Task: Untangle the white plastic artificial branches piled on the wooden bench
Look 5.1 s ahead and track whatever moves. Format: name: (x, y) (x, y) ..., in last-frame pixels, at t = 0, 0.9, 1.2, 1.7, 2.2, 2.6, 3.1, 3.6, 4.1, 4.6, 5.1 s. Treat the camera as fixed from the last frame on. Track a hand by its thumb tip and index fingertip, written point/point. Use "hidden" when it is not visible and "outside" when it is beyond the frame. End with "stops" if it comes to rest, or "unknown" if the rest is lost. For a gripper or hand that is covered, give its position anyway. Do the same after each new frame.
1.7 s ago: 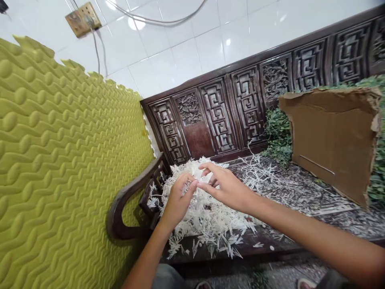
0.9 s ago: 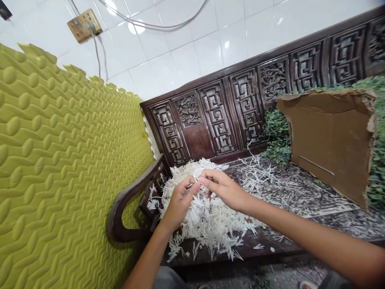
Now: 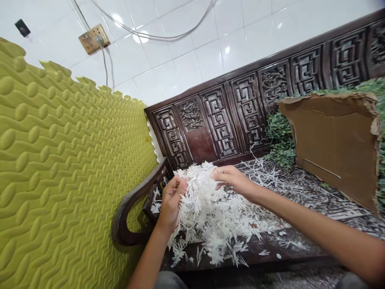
white plastic branch: (202, 207) (187, 201) (189, 202) (205, 212) (191, 204) (196, 211) (215, 230) (191, 210) (193, 218) (202, 201) (208, 203)
left hand: (185, 181)/(183, 190) (182, 180)/(183, 189) (181, 180)/(184, 186) (200, 191)/(206, 194) (183, 193)/(187, 196) (189, 190)/(192, 193) (212, 204)/(215, 205) (185, 189)/(186, 191) (184, 193)/(189, 196) (203, 172)/(204, 173) (202, 180)/(201, 182)
right hand: (213, 177)/(223, 184) (199, 232)/(210, 245) (226, 219)/(222, 225) (204, 194)/(212, 194) (192, 252)/(209, 270) (233, 214)/(225, 206) (216, 208)/(225, 215) (211, 243)/(219, 255) (228, 230)/(226, 222) (200, 192)/(206, 177) (211, 191)/(212, 189)

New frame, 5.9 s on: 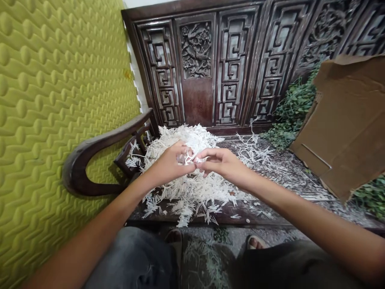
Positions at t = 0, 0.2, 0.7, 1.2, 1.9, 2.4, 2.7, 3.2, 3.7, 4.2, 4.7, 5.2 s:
white plastic branch: (189, 181) (192, 178) (194, 182) (190, 192) (176, 186) (152, 180) (160, 182) (179, 189) (164, 212) (171, 202) (189, 202) (173, 204)
left hand: (198, 164)/(191, 165) (201, 159)/(195, 157) (202, 159)/(203, 164) (203, 171)/(204, 178) (196, 149)/(185, 158) (162, 126)/(153, 143) (183, 147)/(180, 159) (203, 173)/(196, 177) (192, 208)/(188, 214) (195, 180)/(188, 187) (204, 183)/(199, 190) (191, 168)/(184, 177)
right hand: (198, 166)/(196, 163) (198, 160)/(203, 154) (203, 155)/(203, 152) (198, 169)/(202, 173) (196, 139)/(211, 162) (240, 104)/(248, 130) (209, 143)/(210, 139) (195, 166)/(200, 170) (208, 188)/(212, 191) (212, 172)/(222, 177) (200, 175)/(203, 181) (215, 160)/(225, 169)

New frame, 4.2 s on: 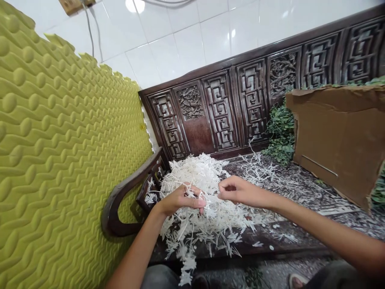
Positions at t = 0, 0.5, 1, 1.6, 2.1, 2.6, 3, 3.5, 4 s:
white plastic branch: (191, 229) (205, 228) (193, 230) (196, 224) (199, 222) (202, 218) (208, 217) (205, 216) (186, 190)
left hand: (206, 207)/(202, 214) (215, 209)/(212, 216) (202, 197)/(198, 206) (207, 197)/(209, 202) (209, 195)/(214, 197) (211, 194)/(219, 191) (211, 190)/(217, 184) (210, 186)/(215, 185) (184, 174)/(185, 181)
right hand: (219, 198)/(228, 201) (210, 203)/(213, 207) (218, 188)/(226, 195) (211, 208)/(206, 197) (210, 201)/(214, 193) (210, 196)/(212, 194) (214, 192)/(219, 182) (211, 192)/(215, 195) (194, 255)/(204, 266)

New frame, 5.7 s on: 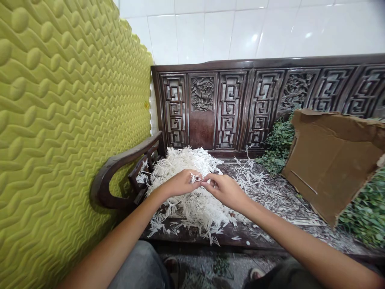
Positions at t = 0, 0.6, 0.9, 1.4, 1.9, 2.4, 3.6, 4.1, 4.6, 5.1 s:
white plastic branch: (202, 202) (203, 204) (203, 204) (202, 206) (203, 205) (202, 204) (201, 202) (197, 217) (183, 211) (183, 201)
right hand: (205, 184)/(205, 185) (210, 189)/(210, 192) (209, 187)/(211, 189) (209, 187)/(211, 194) (212, 186)/(213, 193) (209, 181)/(209, 163) (208, 172)/(211, 190) (213, 168)/(229, 193) (232, 152)/(246, 176) (217, 168)/(224, 180)

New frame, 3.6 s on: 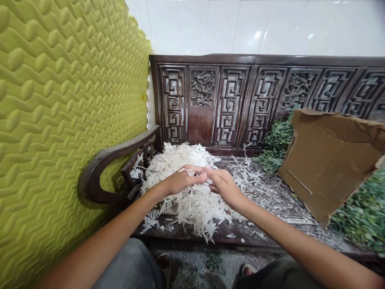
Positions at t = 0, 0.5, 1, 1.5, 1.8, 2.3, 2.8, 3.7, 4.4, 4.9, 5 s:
white plastic branch: (197, 199) (193, 215) (178, 208) (179, 198) (178, 201) (185, 201) (194, 201) (192, 199) (194, 195) (194, 192) (196, 195)
left hand: (208, 179)/(206, 185) (205, 175)/(199, 180) (189, 168)/(173, 176) (195, 161)/(190, 174) (197, 161)/(194, 174) (203, 166)/(203, 176) (202, 178)/(205, 167) (205, 170)/(205, 173) (204, 174)/(202, 170) (204, 173)/(200, 179) (204, 178)/(200, 180)
right hand: (206, 167)/(208, 187) (212, 163)/(228, 190) (233, 147)/(246, 172) (216, 164)/(222, 177) (219, 166)/(214, 160) (218, 166)/(213, 165) (201, 179)/(202, 180) (210, 174)/(215, 180) (213, 169)/(215, 177) (201, 180)/(209, 164) (200, 183)/(206, 172)

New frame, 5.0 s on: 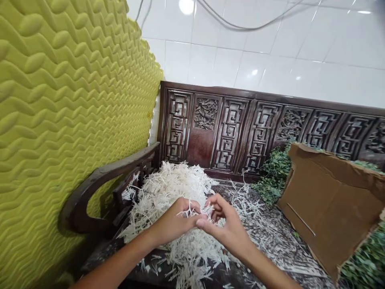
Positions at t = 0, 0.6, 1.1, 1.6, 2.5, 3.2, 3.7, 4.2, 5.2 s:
white plastic branch: (194, 237) (199, 240) (201, 288) (202, 246) (200, 218) (199, 220) (197, 215) (193, 205) (192, 202)
left hand: (204, 216)/(199, 216) (212, 214)/(208, 226) (208, 235)/(215, 239) unknown
right hand: (199, 221)/(206, 207) (204, 202)/(210, 221) (215, 218)/(216, 252) (231, 196)/(223, 227) (206, 192)/(200, 207) (211, 194)/(213, 211) (205, 192)/(202, 205) (212, 191)/(212, 202) (194, 199)/(191, 200)

